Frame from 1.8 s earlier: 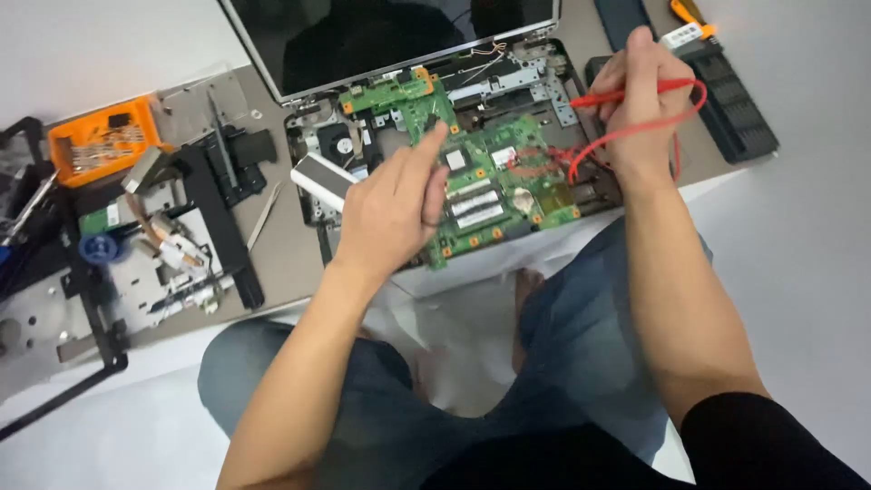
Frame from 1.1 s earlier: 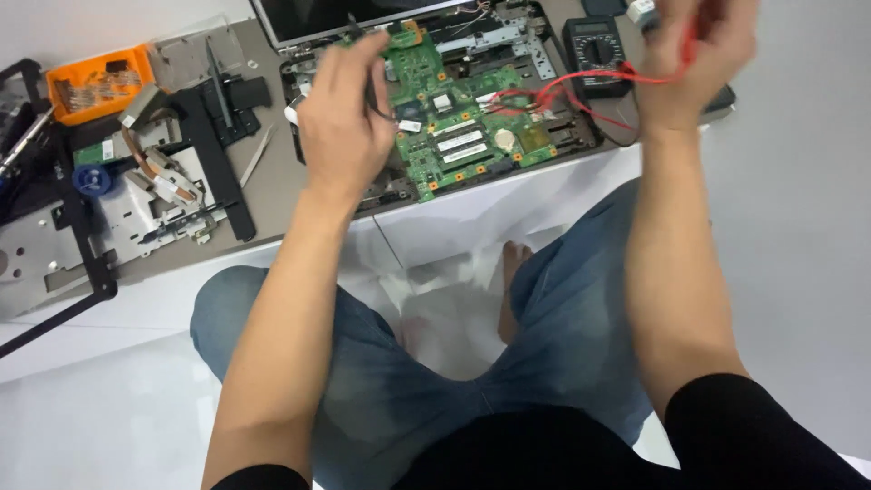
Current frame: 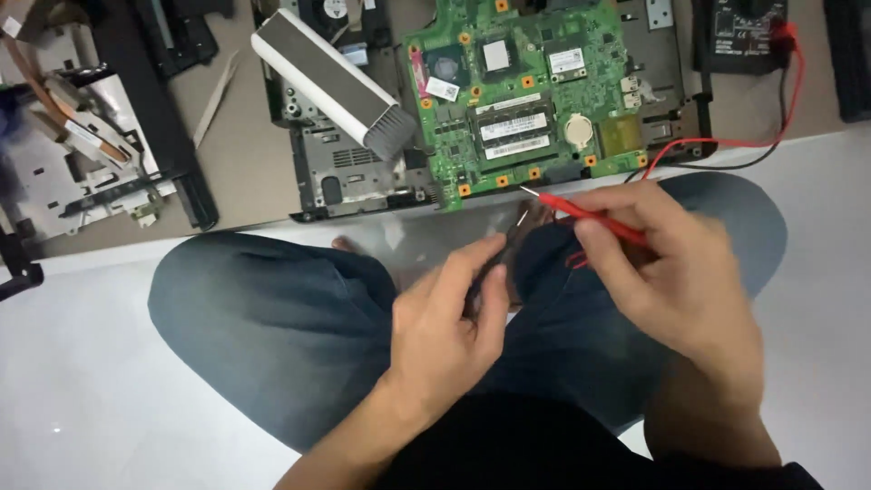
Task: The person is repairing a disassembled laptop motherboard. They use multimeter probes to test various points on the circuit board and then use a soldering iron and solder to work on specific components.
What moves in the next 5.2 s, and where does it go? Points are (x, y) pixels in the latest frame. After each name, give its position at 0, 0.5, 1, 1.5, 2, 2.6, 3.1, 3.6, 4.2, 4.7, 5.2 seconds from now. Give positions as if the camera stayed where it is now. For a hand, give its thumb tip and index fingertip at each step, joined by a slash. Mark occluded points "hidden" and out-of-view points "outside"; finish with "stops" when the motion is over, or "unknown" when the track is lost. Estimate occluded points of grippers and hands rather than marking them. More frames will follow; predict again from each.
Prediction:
red multimeter probe: (588, 218) (593, 186) stops
black multimeter probe: (498, 256) (488, 209) (492, 204) (497, 202) (492, 210) (493, 209) (497, 213) (495, 211) (491, 216) stops
left hand: (496, 272)/(499, 242) (483, 220)/(493, 191) (485, 221)/(492, 189) (489, 219)/(496, 192) (490, 222)/(498, 199) (493, 228)/(499, 195) (498, 230)/(503, 202) (496, 230)/(501, 202) (493, 224)/(500, 197) (492, 222)/(498, 197) (493, 230)/(496, 200)
right hand: (586, 228)/(577, 207) (583, 182)/(579, 171) (578, 184)/(572, 175) (577, 188)/(571, 177) (575, 193)/(572, 180) (581, 192)/(578, 179) (585, 194)/(582, 186) (584, 195)/(579, 183) (590, 190)/(583, 180) (585, 193)/(577, 179) (582, 194)/(579, 181)

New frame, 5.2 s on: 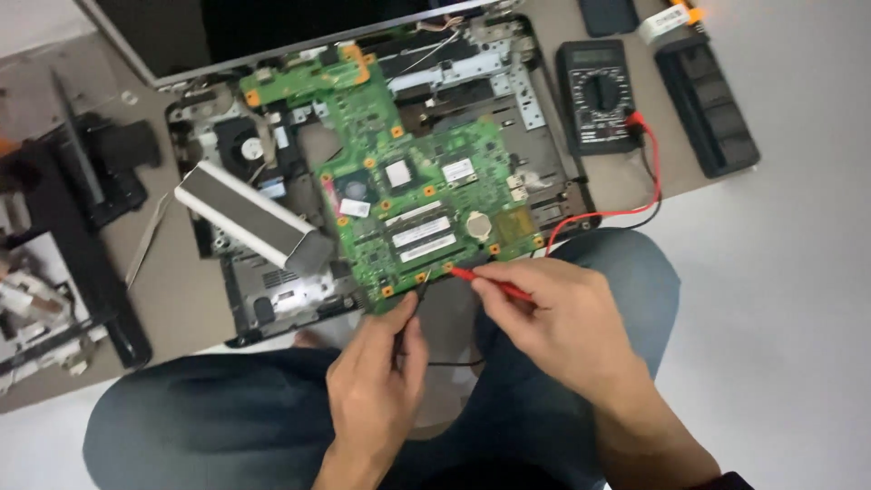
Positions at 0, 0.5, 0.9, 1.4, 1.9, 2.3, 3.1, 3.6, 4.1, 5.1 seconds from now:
red multimeter probe: (491, 283) (496, 284) (509, 278) (601, 222) (428, 204) (411, 207) (412, 182) (383, 173) (375, 169) (368, 170)
black multimeter probe: (408, 313) (412, 312) (392, 333) (266, 327) (273, 201) (256, 239) (223, 333) (314, 265) (317, 254) (335, 256)
white and grey screwdriver bit case: (253, 218) (253, 218) (253, 218) (253, 218) (232, 208) (219, 225) (147, 264) stops
left hand: (414, 326)/(412, 298) (417, 326)/(416, 305) (401, 343)/(393, 311) (274, 372)/(300, 337) (317, 266)/(293, 218) (283, 274)/(279, 265) (224, 316)/(216, 292) (320, 282)/(313, 267) (328, 271)/(317, 259) (342, 281)/(337, 261)
right hand: (482, 288)/(479, 275) (483, 289)/(479, 276) (510, 282)/(516, 293) (622, 302)/(627, 221) (431, 215)/(419, 206) (416, 211)/(392, 203) (399, 139)/(402, 189) (342, 190)/(366, 196) (339, 163)/(371, 198) (329, 164)/(394, 180)

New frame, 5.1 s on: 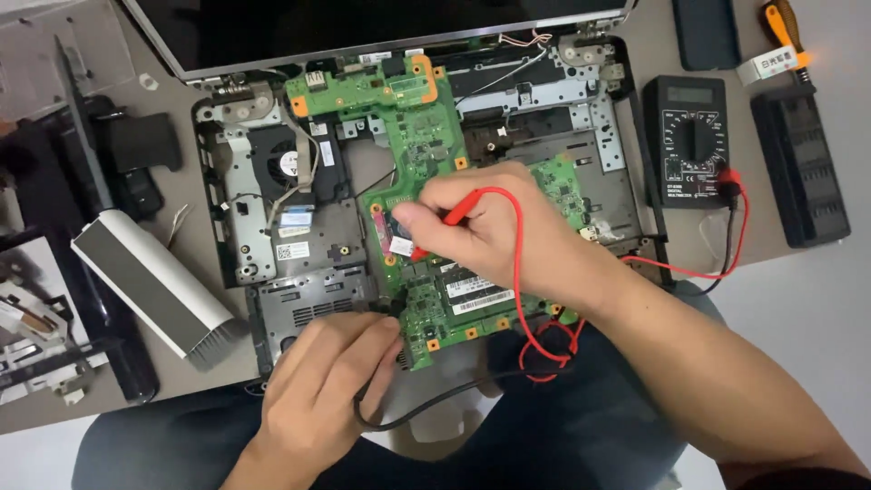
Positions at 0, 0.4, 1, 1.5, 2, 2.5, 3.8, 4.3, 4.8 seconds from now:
red multimeter probe: (446, 222) (446, 223) (451, 211) (456, 205) (454, 209) (453, 212) (456, 213) stops
black multimeter probe: (391, 316) (391, 315) (392, 314) (398, 315) (400, 310) (403, 314) stops
left hand: (396, 347)/(394, 324) (392, 347)/(395, 324) (389, 354)/(390, 332) (396, 342)/(390, 329) (399, 338)/(393, 325) (410, 352)/(408, 325) (414, 347)/(417, 326) (414, 345)/(415, 322) (418, 351)/(414, 324)
right hand: (399, 209)/(476, 238) (401, 211)/(471, 239) (400, 207)/(451, 252) (412, 188)/(456, 241) (407, 194)/(458, 247) (413, 197)/(475, 226) (416, 198)/(481, 224) (416, 203)/(474, 230) (417, 206)/(483, 229)

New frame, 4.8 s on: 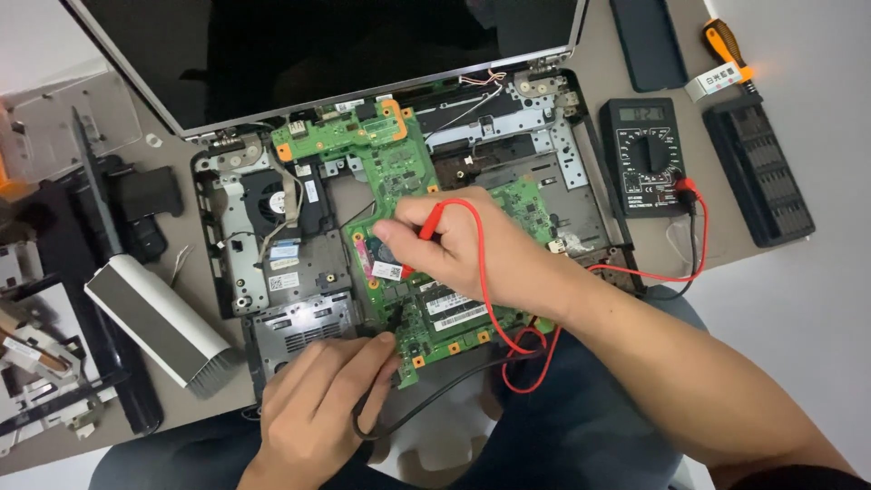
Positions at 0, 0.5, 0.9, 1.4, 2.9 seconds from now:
red multimeter probe: (426, 234) (427, 234) (428, 236) (449, 197) (447, 249)
black multimeter probe: (391, 328) (392, 327) (392, 326) (372, 308) (411, 268)
left hand: (397, 363)/(390, 337) (397, 363)/(391, 336) (394, 361)/(390, 337) (360, 368)/(385, 317) outside
right hand: (383, 228)/(443, 245) (381, 230)/(444, 249) (384, 230)/(444, 252) (399, 214)/(397, 203) (487, 209)/(480, 161)

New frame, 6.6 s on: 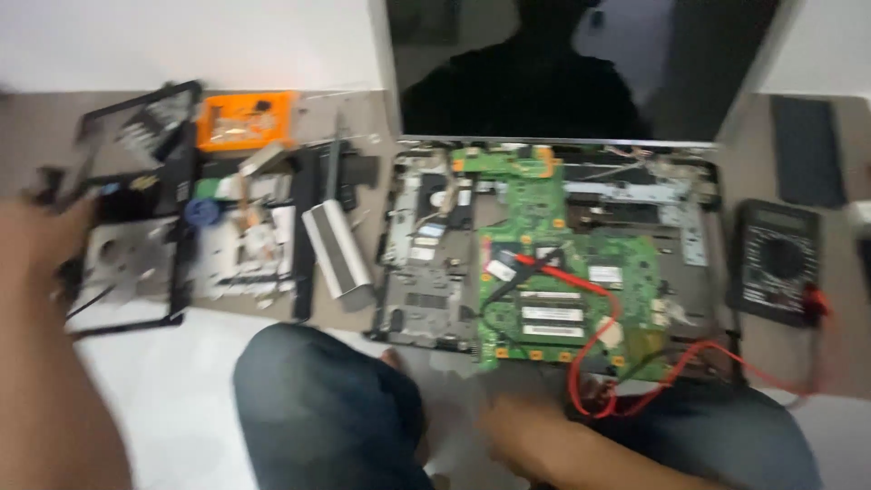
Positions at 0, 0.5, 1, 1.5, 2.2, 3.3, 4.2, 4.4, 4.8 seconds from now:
blue soldering iron: hidden (105, 182) (103, 173) (102, 178) (100, 186) (96, 195) (105, 207) (104, 208) (95, 180)
left hand: (96, 196)/(55, 207) (72, 182)/(81, 204) (89, 181)/(77, 187) (92, 199)/(91, 207) (90, 198)/(82, 199) (115, 189)/(81, 201) (130, 212)/(99, 216) (132, 198)/(111, 210) (129, 175)/(103, 174)
right hand: (502, 452)/(494, 433) (497, 464)/(467, 394) (500, 458)/(483, 408) (500, 447)/(494, 425) (499, 445)/(502, 415) (497, 443)/(494, 414) (497, 443)/(495, 412) (496, 445)/(499, 415) (501, 440)/(495, 409)

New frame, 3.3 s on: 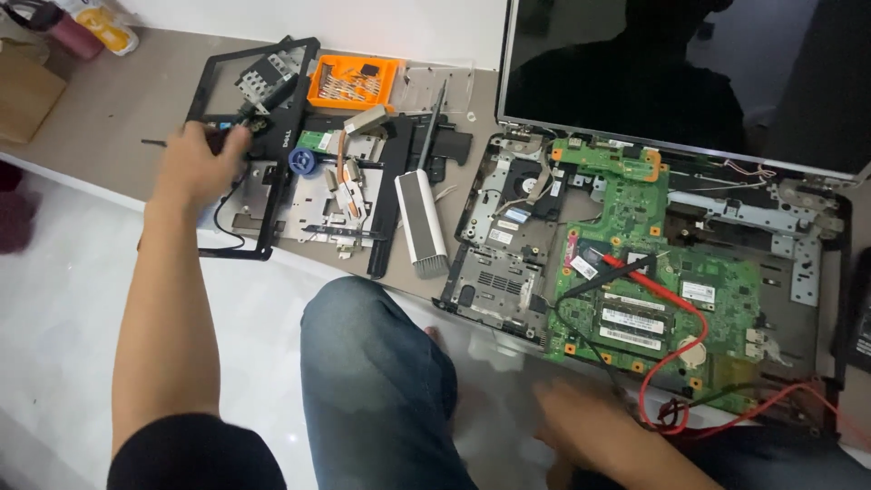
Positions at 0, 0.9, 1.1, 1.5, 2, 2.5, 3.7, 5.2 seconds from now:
blue soldering iron: (225, 132) (230, 144) (229, 144) (225, 119) (236, 111) (225, 151) (225, 151) (216, 143)
left hand: (243, 129)/(211, 135) (250, 151)/(225, 150) (254, 139)/(234, 147) (253, 118)/(232, 114) (239, 114)/(226, 100) (459, 181)/(463, 160) (605, 297)/(586, 282) (232, 92)/(216, 99)
right hand: (542, 438)/(542, 410) (542, 438)/(544, 408) (541, 439)/(548, 412) (545, 436)/(543, 406) (540, 429)/(545, 401) (540, 437)/(545, 406) (547, 476)/(547, 426) (656, 310)/(665, 309)

